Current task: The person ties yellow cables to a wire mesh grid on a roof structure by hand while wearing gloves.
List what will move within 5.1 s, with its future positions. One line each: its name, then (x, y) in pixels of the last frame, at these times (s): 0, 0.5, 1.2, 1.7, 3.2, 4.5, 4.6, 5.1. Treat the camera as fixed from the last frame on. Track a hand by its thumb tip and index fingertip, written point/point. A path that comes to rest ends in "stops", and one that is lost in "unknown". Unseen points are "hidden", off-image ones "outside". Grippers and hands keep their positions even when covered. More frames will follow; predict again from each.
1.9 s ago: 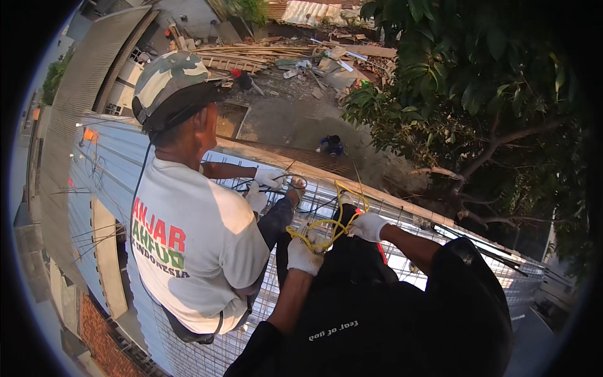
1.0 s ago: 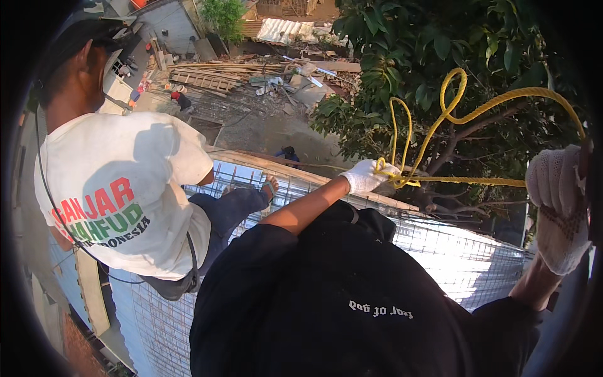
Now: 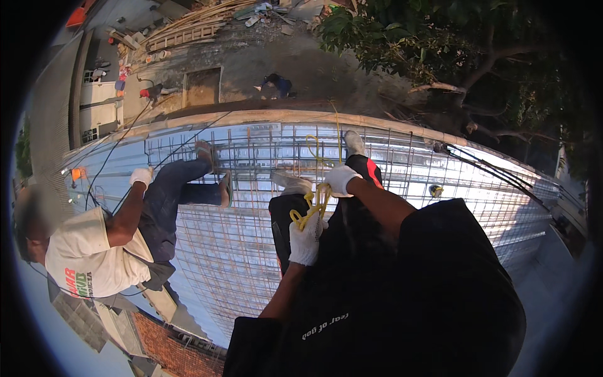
yellow rope: (316, 203) (285, 191) (288, 180) (299, 172) (305, 163) (151, 251) (154, 242) (326, 167)
rusty wire mesh panel: (264, 107) (215, 116) (176, 109) (166, 107) (145, 114) (95, 193) (97, 183) (148, 88)
left hand: (316, 213)/(323, 219) (270, 195)/(279, 204) (269, 183)/(278, 195) (287, 184)/(293, 194) (296, 167)/(301, 185) (112, 263)/(125, 287) (113, 251)/(126, 276) (321, 184)/(320, 173)
right hand: (331, 190)/(334, 186) (302, 179)/(309, 176) (315, 173)/(315, 169) (319, 167)/(322, 165) (328, 163)/(329, 157) (216, 252)/(229, 247) (219, 249)/(232, 244) (368, 147)/(351, 201)

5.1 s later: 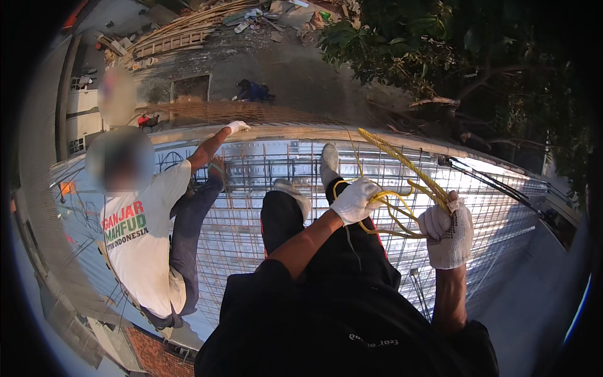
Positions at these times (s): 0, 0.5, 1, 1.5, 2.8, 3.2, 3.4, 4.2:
yellow rope: (405, 193) (308, 159) (332, 107) (323, 159) (386, 229) (340, 169) (322, 182) (468, 185)
rusty wire mesh panel: (250, 113) (253, 96) (231, 107) (217, 124) (265, 108) (293, 111) (305, 115) (378, 128)
left hand: (383, 203)/(380, 193) (303, 175)/(305, 190) (340, 133)/(336, 142) (329, 185)/(331, 181) (345, 206)/(334, 206) (318, 210)/(322, 223) (318, 220)/(322, 237) (442, 166)/(439, 163)
right hand: (457, 190)/(451, 221) (321, 167)/(317, 149) (322, 111)/(324, 107) (324, 167)/(327, 160) (445, 244)/(428, 267) (353, 176)/(351, 154) (329, 182)/(327, 171) (473, 206)/(467, 215)

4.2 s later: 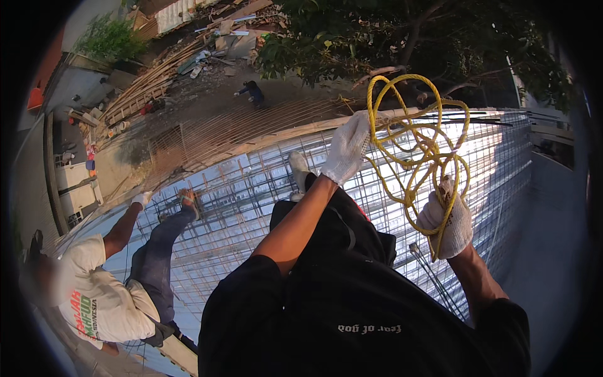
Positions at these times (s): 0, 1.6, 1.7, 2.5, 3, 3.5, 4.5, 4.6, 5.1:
yellow rope: (424, 156) (376, 132) (380, 137) (283, 97) (289, 101) (241, 164) (228, 204) (228, 208) (231, 235)
rusty wire mesh panel: (240, 132) (301, 103) (295, 105) (276, 119) (281, 118) (250, 174) (216, 205) (213, 206) (228, 235)
left hand: (366, 143)/(367, 140) (310, 120)/(297, 122) (307, 124)/(295, 127) (292, 132)/(288, 132) (269, 167)/(267, 161) (226, 241)/(222, 236) (288, 234)/(267, 217) (288, 241)/(270, 225) (280, 255)/(272, 249)
right hand: (445, 186)/(437, 204) (432, 181)/(434, 182) (439, 179)/(440, 179) (320, 128)/(314, 117) (293, 149)/(293, 145) (313, 176)/(321, 173) (304, 201)/(311, 198) (301, 204)/(308, 198) (298, 239)/(309, 230)

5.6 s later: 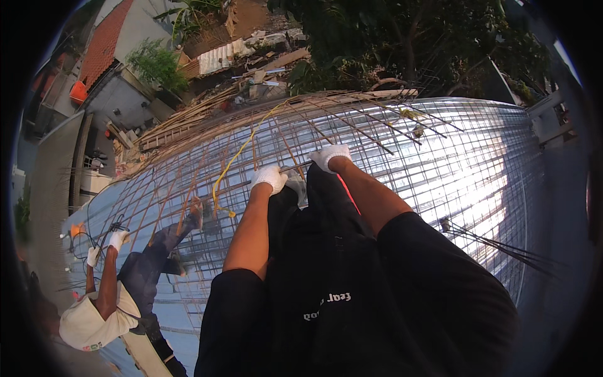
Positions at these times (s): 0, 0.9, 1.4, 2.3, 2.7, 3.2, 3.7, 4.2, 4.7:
yellow rope: (243, 146) (216, 218) (243, 227) (272, 326) (275, 325) (300, 328) outside outside outside
rusty wire mesh panel: (254, 141) (211, 212) (244, 221) (307, 314) (324, 301) (338, 311) outside outside outside
left hand: (285, 176)/(278, 175) (272, 234)/(268, 233) (288, 260)/(282, 253) (311, 342)/(302, 335) (311, 335)/(300, 327) (379, 325)/(360, 323) outside outside outside
right hand: (312, 164)/(325, 164) (305, 222)/(322, 213) (316, 250)/(333, 238) (408, 296)/(422, 275) (423, 288)/(432, 277) (414, 309)/(421, 296) outside outside (439, 375)/(446, 365)

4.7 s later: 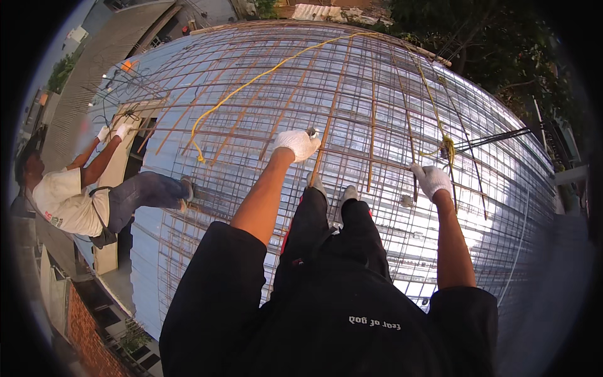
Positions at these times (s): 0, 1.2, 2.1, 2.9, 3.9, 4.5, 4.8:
yellow rope: (273, 69) (277, 197) (306, 242) (465, 256) (435, 193) (436, 246) (426, 322)
rusty wire mesh panel: (297, 80) (329, 226) (352, 258) (416, 270) (366, 187) (362, 258) (367, 344)
left hand: (318, 140)/(303, 148) (274, 301)/(257, 296) (390, 309)/(371, 298) (477, 314)/(460, 307) (466, 295)/(461, 305) (468, 324)/(462, 331) outside
right hand: (413, 165)/(422, 179) (378, 329)/(389, 330) (387, 312)/(391, 303) (440, 284)/(441, 273) (440, 159)/(439, 156) (447, 186)/(447, 179) (452, 226)/(448, 217)

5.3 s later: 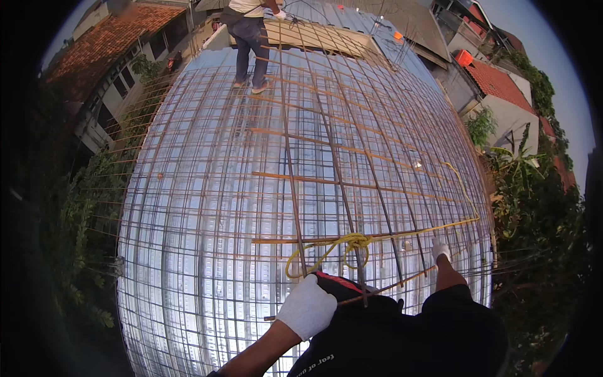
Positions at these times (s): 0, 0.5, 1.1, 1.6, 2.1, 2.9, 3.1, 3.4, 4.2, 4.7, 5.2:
yellow rope: (363, 239) (354, 239) (290, 200) (226, 157) (204, 178) (220, 178) (208, 180) (174, 173) (134, 197) (136, 196) (139, 201)
rusty wire mesh panel: (377, 151) (371, 153) (274, 131) (244, 93) (256, 83) (232, 93) (223, 93) (184, 95) (199, 112) (189, 113) (189, 125)
left hand: (324, 308)/(318, 306) (330, 302)/(268, 301) (199, 240)/(214, 244) (137, 173)/(144, 179) (140, 174)/(137, 190) (150, 188)/(150, 203) (138, 193)/(138, 206) (107, 194)/(106, 192) (95, 201)/(93, 206) (98, 200)/(95, 208) (110, 209)/(107, 213)
right hand: (434, 237)/(438, 245) (433, 239)/(432, 251) (394, 226)/(399, 233) (342, 193)/(352, 209) (319, 198)/(328, 213) (318, 197)/(329, 211) (305, 198)/(317, 212) (268, 203)/(278, 213) (207, 220)/(220, 232) (209, 217)/(221, 225) (201, 220)/(213, 229)

